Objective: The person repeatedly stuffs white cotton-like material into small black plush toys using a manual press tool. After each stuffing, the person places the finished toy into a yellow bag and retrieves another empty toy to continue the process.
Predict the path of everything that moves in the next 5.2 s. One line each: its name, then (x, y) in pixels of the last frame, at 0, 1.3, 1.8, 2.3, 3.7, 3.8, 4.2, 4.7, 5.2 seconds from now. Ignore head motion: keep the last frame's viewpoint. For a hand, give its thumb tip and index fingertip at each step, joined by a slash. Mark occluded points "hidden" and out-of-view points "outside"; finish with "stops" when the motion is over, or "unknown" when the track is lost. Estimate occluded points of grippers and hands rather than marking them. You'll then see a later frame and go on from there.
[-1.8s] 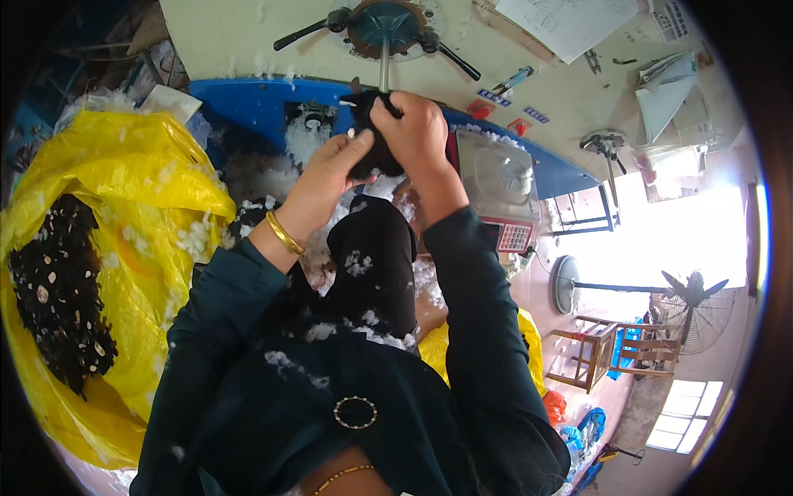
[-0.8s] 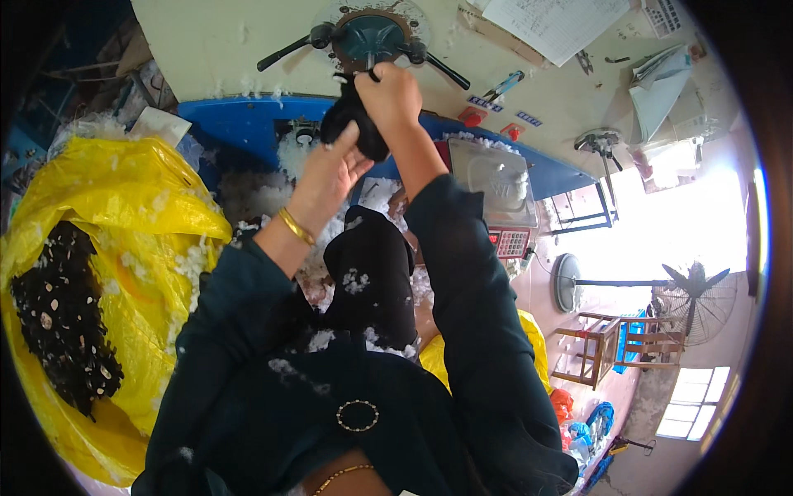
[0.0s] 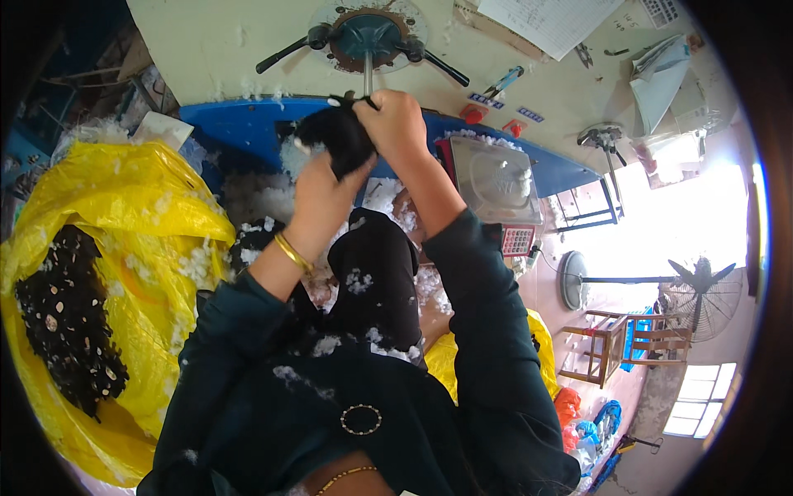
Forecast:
black plush toy: (338, 136) (356, 115) (351, 149) (373, 175) (337, 151) (345, 167) (388, 196) (485, 191) (411, 190)
left hand: (373, 162)/(356, 157) (362, 148)/(352, 135) (353, 160)/(348, 139) (350, 157)/(348, 146) (316, 132)/(317, 133) (332, 147)/(329, 145) (324, 194)/(327, 194) (283, 232)/(293, 235) (297, 234)/(310, 235)
right hand: (357, 106)/(375, 117) (366, 91)/(370, 95) (363, 114)/(379, 128) (384, 141)/(390, 149) (324, 153)/(378, 104) (334, 157)/(378, 111) (384, 196)/(405, 145) (520, 179)/(526, 190) (405, 192)/(407, 174)

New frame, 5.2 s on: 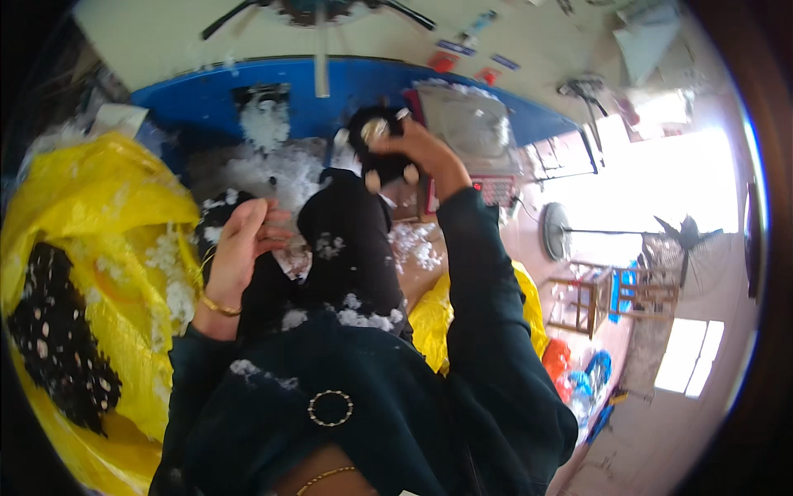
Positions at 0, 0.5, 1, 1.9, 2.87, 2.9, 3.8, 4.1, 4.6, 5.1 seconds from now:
black plush toy: (383, 146) (465, 230) hidden hidden hidden hidden hidden hidden hidden hidden
black plush toy: hidden hidden (55, 325) (238, 194) (313, 86) (318, 78) (305, 70) (299, 95) (312, 108) (320, 75)
left hand: (260, 204)/(276, 203) (250, 222)/(238, 194) (71, 324)/(66, 314) (265, 214)/(220, 164) (296, 88)/(311, 95) (302, 84)/(313, 90) (306, 82)/(316, 89) (329, 125)/(313, 127) (267, 98)/(307, 100) (319, 107)/(308, 98)
right hand: (375, 148)/(377, 130) (449, 223)/(444, 199) (521, 270)/(512, 275) (245, 209)/(247, 180) (313, 71)/(338, 79) (316, 53)/(338, 61) (316, 24)/(332, 35) (314, 59)/(340, 71) (320, 66)/(347, 77) (330, 51)/(339, 58)

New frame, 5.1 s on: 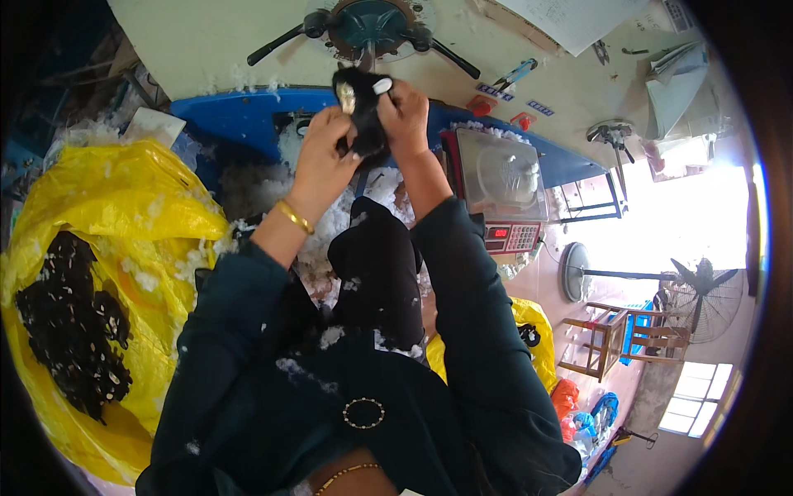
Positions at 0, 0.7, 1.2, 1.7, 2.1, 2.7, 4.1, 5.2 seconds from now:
black plush toy: (364, 115) (353, 140) (388, 178) (398, 159) (389, 160) (368, 145) (481, 177) (380, 270)
left hand: (362, 148)/(352, 138) (342, 166)/(348, 130) (361, 159)/(359, 143) (377, 132)/(356, 140) (378, 154)/(367, 141) (359, 107)/(360, 115) (268, 246)/(277, 247) (333, 278)/(332, 261)
right hand: (376, 92)/(383, 99) (369, 100)/(387, 117) (392, 138)/(397, 141) (397, 113)/(381, 101) (395, 150)/(388, 107) (377, 99)/(394, 89) (476, 173)/(477, 174) (411, 249)/(353, 282)

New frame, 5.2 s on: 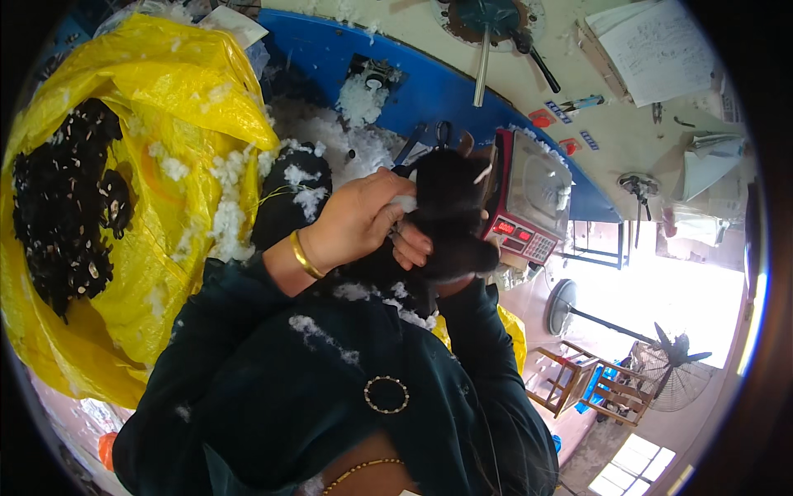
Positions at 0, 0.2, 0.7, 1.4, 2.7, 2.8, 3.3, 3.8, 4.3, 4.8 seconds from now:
black plush toy: (451, 213) (492, 215) hidden hidden hidden hidden hidden hidden hidden hidden
black plush toy: (115, 202) (115, 202) (109, 199) (354, 187) (491, 81) (488, 96) (473, 71) (470, 71) (472, 93) (476, 73)
tuft of white stuffing: (404, 202) (355, 155) hidden hidden hidden hidden hidden hidden hidden hidden
left hand: (404, 208)/(413, 190) (353, 162)/(355, 147) (132, 206)/(112, 198) (332, 145)/(343, 151) (462, 123)/(445, 98) (456, 142)/(443, 117) (468, 111)/(457, 113) (474, 75)/(470, 82) (447, 117)/(445, 105) (471, 97)/(460, 83)
right hand: (480, 205)/(419, 220) (507, 207)/(467, 201) (528, 298)/(517, 300) (366, 195)/(375, 187) (466, 54)/(478, 63) (465, 68)/(477, 79) (472, 38)/(477, 52) (470, 47)/(473, 59) (472, 76)/(479, 90) (483, 50)/(489, 68)

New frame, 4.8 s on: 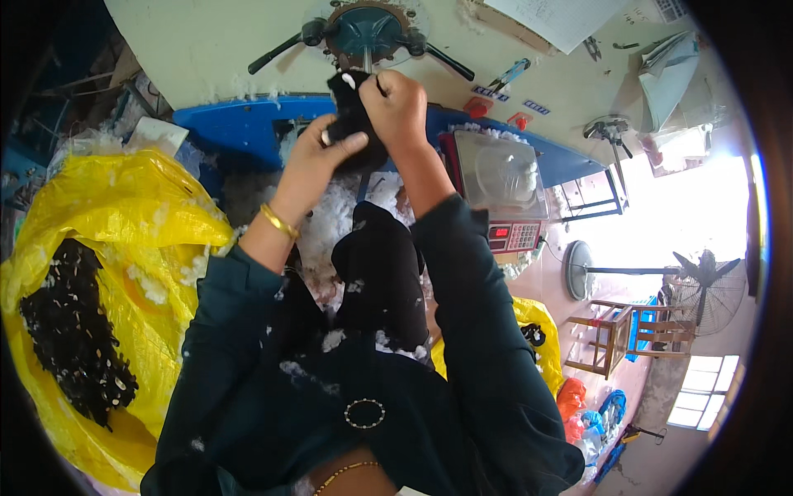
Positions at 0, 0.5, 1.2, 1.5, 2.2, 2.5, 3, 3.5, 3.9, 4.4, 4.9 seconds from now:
black plush toy: (356, 122) (368, 177) (392, 159) (384, 174) (350, 174) (355, 183) (370, 233) (483, 193) (492, 186) (401, 214) (508, 275)
left hand: (368, 142)/(358, 129) (343, 154)/(351, 142) (377, 142)/(358, 145) (378, 168)/(360, 154) (336, 141)/(335, 141) (343, 161)/(340, 147) (333, 198)/(339, 198) (320, 207)/(313, 193) (297, 243)/(291, 227) (317, 245)/(323, 236) (277, 246)/(263, 222)
right hand: (368, 82)/(383, 97) (376, 138)/(392, 151) (391, 99)/(371, 108) (397, 132)/(376, 119) (348, 124)/(376, 114) (339, 165)/(382, 121) (367, 249)/(379, 165) (480, 188)/(485, 184) (530, 176)/(537, 188) (400, 223)/(395, 195) (490, 277)/(489, 266)

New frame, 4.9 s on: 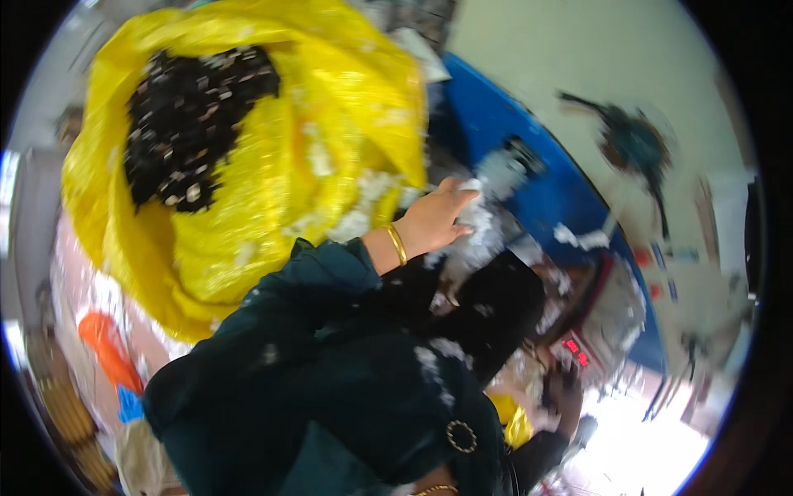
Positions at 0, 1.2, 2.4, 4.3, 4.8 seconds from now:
black plush toy: hidden (469, 235) (582, 229) stops
left hand: (466, 224)/(470, 197) (432, 259)/(439, 232) (573, 199)/(572, 217) (573, 206)/(582, 213) (570, 252)/(583, 230)
right hand: (553, 378)/(557, 369) (482, 230)/(473, 214) (594, 212)/(598, 234) (601, 204)/(601, 223) (598, 207)/(601, 224)

